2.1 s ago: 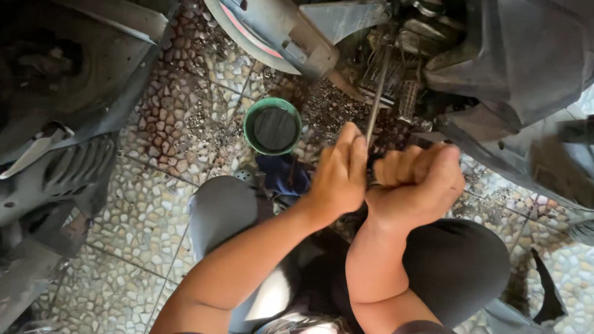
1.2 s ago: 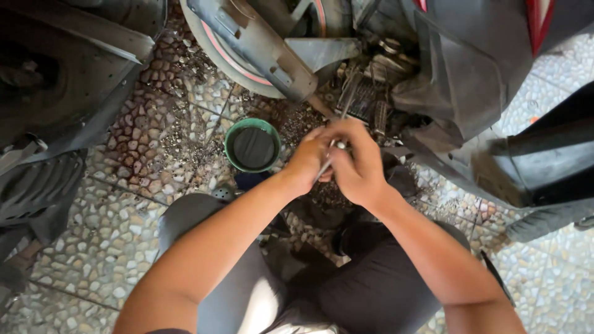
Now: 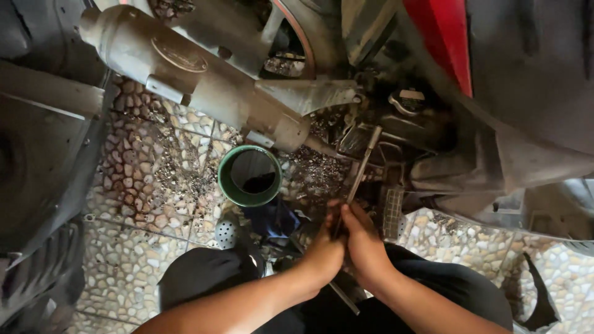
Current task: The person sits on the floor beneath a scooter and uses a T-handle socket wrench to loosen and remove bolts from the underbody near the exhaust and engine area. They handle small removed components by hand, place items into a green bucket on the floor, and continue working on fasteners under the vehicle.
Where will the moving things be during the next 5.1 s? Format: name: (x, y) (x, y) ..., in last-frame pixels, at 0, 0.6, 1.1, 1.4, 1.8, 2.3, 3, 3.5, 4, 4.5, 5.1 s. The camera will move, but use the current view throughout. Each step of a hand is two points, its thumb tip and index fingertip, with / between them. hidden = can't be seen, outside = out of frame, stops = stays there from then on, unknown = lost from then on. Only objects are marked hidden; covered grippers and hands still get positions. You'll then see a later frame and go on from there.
metal T-handle socket wrench: (352, 197) (362, 201) (355, 212) (352, 212) (353, 215) (352, 221) (347, 212) (350, 210) (356, 213) (351, 218) (352, 217)
left hand: (346, 232)/(347, 216) (324, 238)/(322, 234) (338, 147)/(355, 111) (355, 126)/(359, 117) (345, 116)/(344, 111) (338, 147)/(353, 127) (325, 149)/(336, 131) (335, 156)/(359, 127) (338, 165)/(363, 119) (349, 158)/(354, 109) (338, 154)/(352, 103)
right hand: (347, 208)/(331, 208) (356, 208)/(347, 211) (349, 213)/(344, 226) (347, 214)/(342, 228) (348, 213)/(344, 227) (348, 215)/(344, 225) (342, 220)/(331, 222) (347, 214)/(335, 226) (351, 213)/(346, 226) (351, 214)/(343, 225) (353, 213)/(341, 226)

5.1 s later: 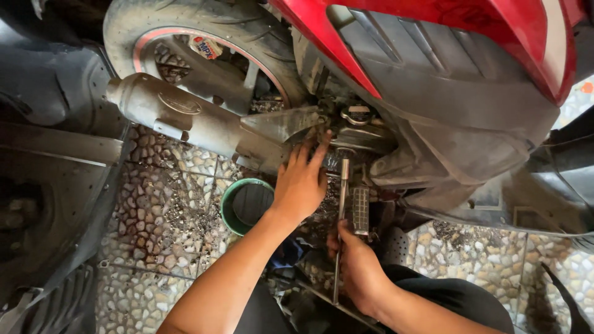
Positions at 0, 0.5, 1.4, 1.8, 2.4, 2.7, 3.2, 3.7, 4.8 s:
metal T-handle socket wrench: (341, 229) (338, 230) (339, 233) (341, 232) (352, 256) (345, 253) (342, 255) (329, 276) (311, 247)
left hand: (323, 176)/(326, 132) (324, 180)/(329, 138) (322, 171)/(324, 139) (328, 177)/(325, 147) (293, 261)/(288, 231) (292, 281)/(291, 249) (291, 278)/(286, 248) (273, 274)/(267, 243) (303, 268)/(294, 250)
right hand: (341, 226)/(332, 238) (338, 228)/(329, 245) (338, 228)/(329, 246) (340, 226)/(331, 242) (351, 248)/(340, 263) (343, 247)/(335, 254) (336, 252)/(334, 243) (334, 263)/(334, 256) (306, 243)/(308, 239)

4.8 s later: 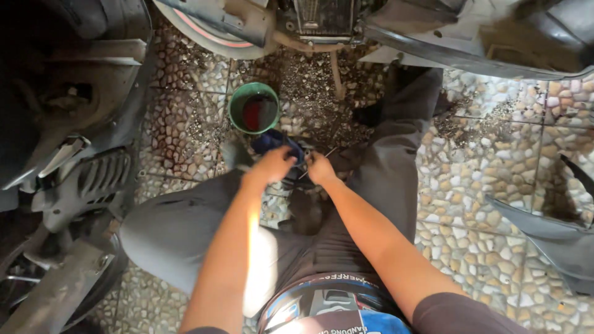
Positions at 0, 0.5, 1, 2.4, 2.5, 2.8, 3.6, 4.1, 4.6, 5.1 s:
metal T-handle socket wrench: (312, 163) (308, 153) (311, 161) (311, 138) (310, 137) (312, 141) (297, 128) (288, 110) (288, 105) (287, 104)
left hand: (294, 159)/(288, 148) (301, 171)/(301, 167) (312, 162)/(312, 157) (287, 154)/(289, 172) (284, 155)/(288, 170) (284, 163)/(295, 180) (274, 171)/(292, 170) (269, 146)/(288, 147) stops
right hand: (306, 156)/(310, 156) (305, 148)/(306, 149) (307, 156)/(312, 154) (316, 130)/(318, 133) (314, 130)/(317, 132) (315, 134)/(317, 135) (298, 125)/(301, 118) (291, 100)/(292, 97) (292, 98)/(293, 96) (289, 95)/(289, 92)

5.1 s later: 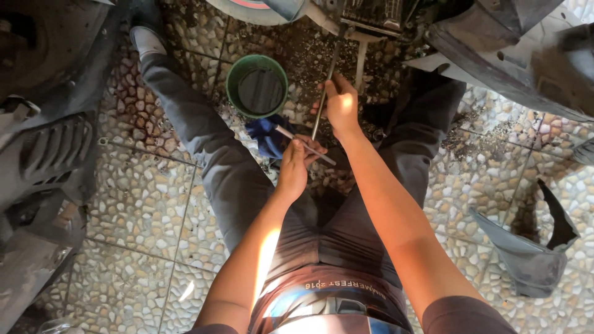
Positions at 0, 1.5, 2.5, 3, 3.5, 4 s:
metal T-handle socket wrench: (325, 93) (332, 100) (316, 91) (322, 73) (332, 71) (328, 72)
left hand: (296, 139)/(312, 145) (325, 107)/(311, 114) (270, 127)/(284, 128) (273, 108)/(272, 107) (344, 124)/(328, 107) (283, 117)/(295, 121)
right hand: (328, 81)/(325, 74) (332, 135)/(329, 147) (287, 135)/(302, 106) (377, 44)/(346, 49) (347, 23)/(341, 24) (345, 16)/(337, 18)

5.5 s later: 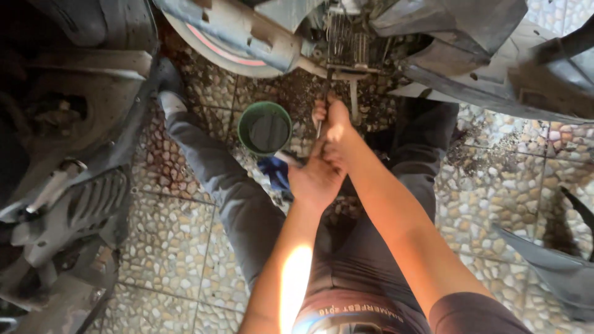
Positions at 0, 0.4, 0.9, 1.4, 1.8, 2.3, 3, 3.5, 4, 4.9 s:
metal T-handle socket wrench: (322, 116) (321, 131) (319, 133) (325, 138) (327, 135) (324, 140) (319, 141) (319, 145) (319, 140) (324, 135)
left hand: (323, 168)/(321, 147) (310, 169)/(297, 149) (325, 186)/(319, 159) (346, 210)/(347, 196) (326, 197)/(333, 176) (303, 181)/(284, 153) (329, 186)/(330, 172) (300, 188)/(340, 187) (291, 174)/(284, 160) (325, 185)/(325, 159)
right hand: (327, 93)/(321, 96) (328, 96)/(326, 98) (324, 101)/(323, 104) (323, 98)/(324, 100) (327, 96)/(326, 99) (327, 100)/(323, 101) (326, 101)/(321, 102) (325, 98)/(322, 102) (333, 95)/(327, 101) (323, 119)/(320, 128)

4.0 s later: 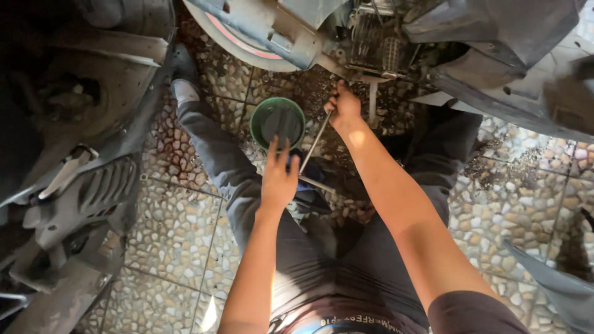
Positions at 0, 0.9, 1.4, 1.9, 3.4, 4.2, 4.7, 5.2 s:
left hand: (293, 158)/(287, 143) (333, 173)/(334, 145) (344, 182)/(356, 186) (299, 175)/(308, 165) (312, 186)/(293, 150) (303, 184)/(299, 165) (311, 182)/(298, 147) (318, 193)/(314, 153)
right hand: (342, 80)/(336, 87) (330, 105)/(326, 114) (338, 99)/(336, 108) (339, 96)/(339, 103) (337, 96)/(336, 96) (338, 83)/(335, 83) (343, 81)/(342, 80) (344, 84)/(342, 84)

